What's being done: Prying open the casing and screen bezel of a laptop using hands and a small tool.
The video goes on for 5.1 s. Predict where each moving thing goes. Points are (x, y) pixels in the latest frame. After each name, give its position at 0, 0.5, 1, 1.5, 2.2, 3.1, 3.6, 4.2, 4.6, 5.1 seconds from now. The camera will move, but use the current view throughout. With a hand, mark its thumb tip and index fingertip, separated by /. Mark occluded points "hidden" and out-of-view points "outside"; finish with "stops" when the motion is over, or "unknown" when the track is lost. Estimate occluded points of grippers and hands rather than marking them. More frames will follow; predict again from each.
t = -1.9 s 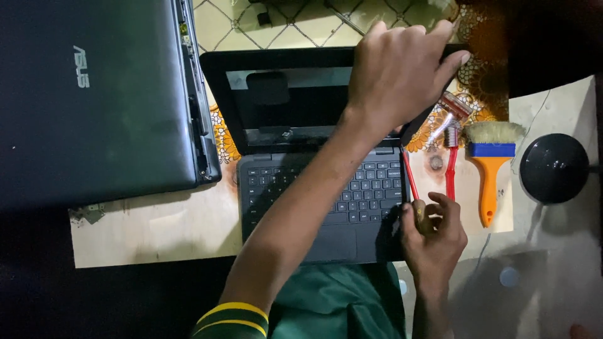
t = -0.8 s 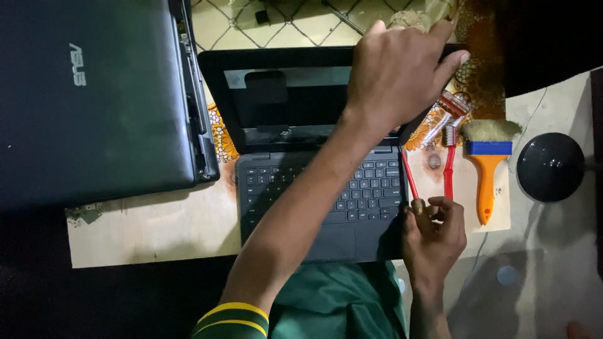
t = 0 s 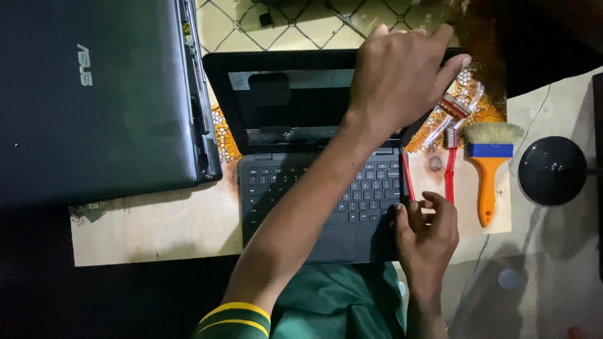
right hand: (404, 207)/(424, 196) (406, 211)/(422, 201) (411, 205)/(422, 195) (407, 204)/(424, 190) (402, 210)/(416, 188) (406, 206)/(414, 204) (423, 208)/(427, 200) (424, 210)/(432, 202) (408, 213)/(429, 204) (408, 214)/(430, 203)

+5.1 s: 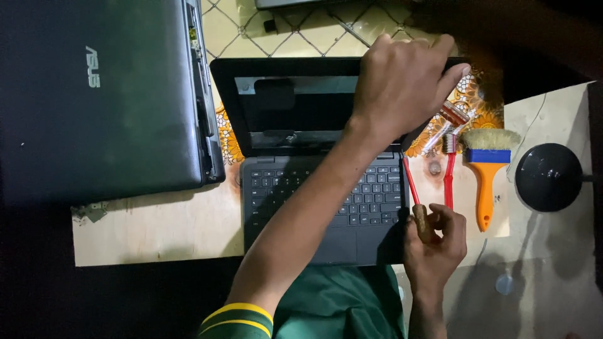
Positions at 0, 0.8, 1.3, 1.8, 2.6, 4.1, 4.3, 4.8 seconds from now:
small black Dell laptop: (325, 160) (326, 161) (327, 165) (328, 167) (327, 167) (328, 179) (329, 183) (335, 179)
red screwdriver with brown grip: (417, 203) (418, 204) (428, 207) (425, 182) hidden (421, 168) stops
left hand: (467, 66)/(440, 51) (468, 67)/(440, 51) (465, 73)/(438, 53) (469, 78)/(440, 57) (469, 81)/(436, 67) (476, 107)/(446, 92) (475, 109)/(442, 94) (385, 111)/(378, 77)
right hand: (409, 217)/(430, 206) (415, 214)/(428, 204) (420, 219)/(440, 209) (413, 192)/(430, 179) (400, 158)/(407, 160) (438, 174)/(442, 175) (447, 168)/(450, 168) (442, 103)/(441, 93)

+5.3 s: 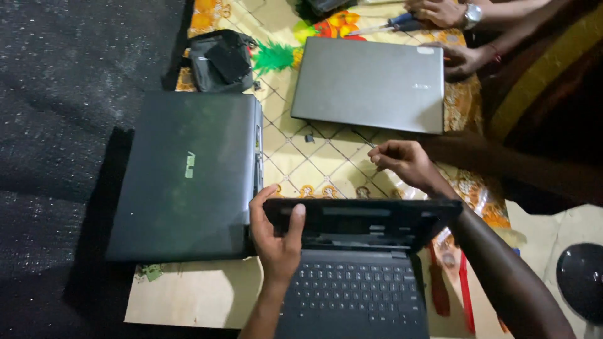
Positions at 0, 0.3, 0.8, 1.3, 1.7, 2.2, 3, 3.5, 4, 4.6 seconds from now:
small black Dell laptop: (351, 264) (345, 249) (349, 246) (339, 257) (342, 284) (346, 300) (350, 299) (351, 293) (346, 287) (347, 258)
left hand: (296, 207)/(275, 186) (281, 220)/(279, 220) (279, 267)/(273, 262) (269, 264)/(270, 256) (286, 268)/(265, 246) (280, 262)/(271, 243) (285, 251)/(278, 247) (289, 272)/(287, 279) (364, 326)/(368, 298) (364, 325)/(368, 299)
right hand: (373, 159)/(370, 156) (351, 161)/(346, 159) (383, 125)/(382, 120) (400, 163)/(398, 159) (401, 164)/(401, 160) (473, 209)/(463, 202) (429, 262)/(434, 259) (433, 259)/(424, 243) (471, 249)/(459, 237) (452, 193)/(442, 191)

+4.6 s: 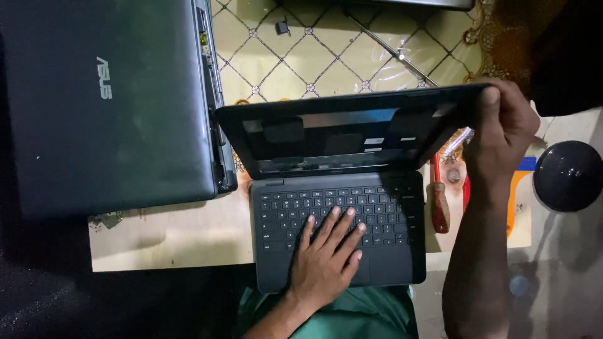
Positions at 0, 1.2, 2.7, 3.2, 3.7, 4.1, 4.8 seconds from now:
small black Dell laptop: (339, 184) (340, 184) (336, 167) stops
left hand: (359, 252)/(364, 225) (293, 289)/(260, 243) (290, 277)/(258, 234) (340, 280)/(349, 258) (364, 275)/(357, 263) (353, 273)/(354, 257) (266, 208)/(239, 182)
right hand: (489, 89)/(470, 87) (408, 272)/(423, 259) (397, 271)/(422, 244) (380, 281)/(379, 256) (373, 269)/(364, 253) (371, 273)/(368, 263) (371, 280)/(371, 265)

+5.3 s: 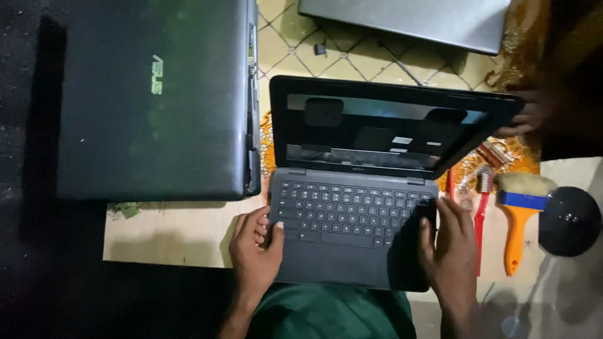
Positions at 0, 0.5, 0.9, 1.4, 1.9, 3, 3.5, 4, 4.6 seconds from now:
small black Dell laptop: (358, 184) (357, 181) (355, 179) (356, 180) (355, 179) (380, 192) (403, 193) (406, 192) (395, 184)
left hand: (277, 224)/(270, 208) (279, 224)/(270, 208) (279, 224)/(269, 208) (273, 229)/(268, 209) (291, 284)/(279, 249) (392, 312)/(421, 282) (416, 300)/(438, 269) (427, 297)/(442, 264) (417, 298)/(434, 266)
right hand: (423, 224)/(439, 197) (416, 201)/(420, 182) (404, 188)/(421, 174) (418, 208)/(421, 195) (430, 289)/(432, 275) (441, 312)/(461, 291) (461, 298)/(486, 274) (472, 299)/(491, 272) (467, 294)/(487, 279)

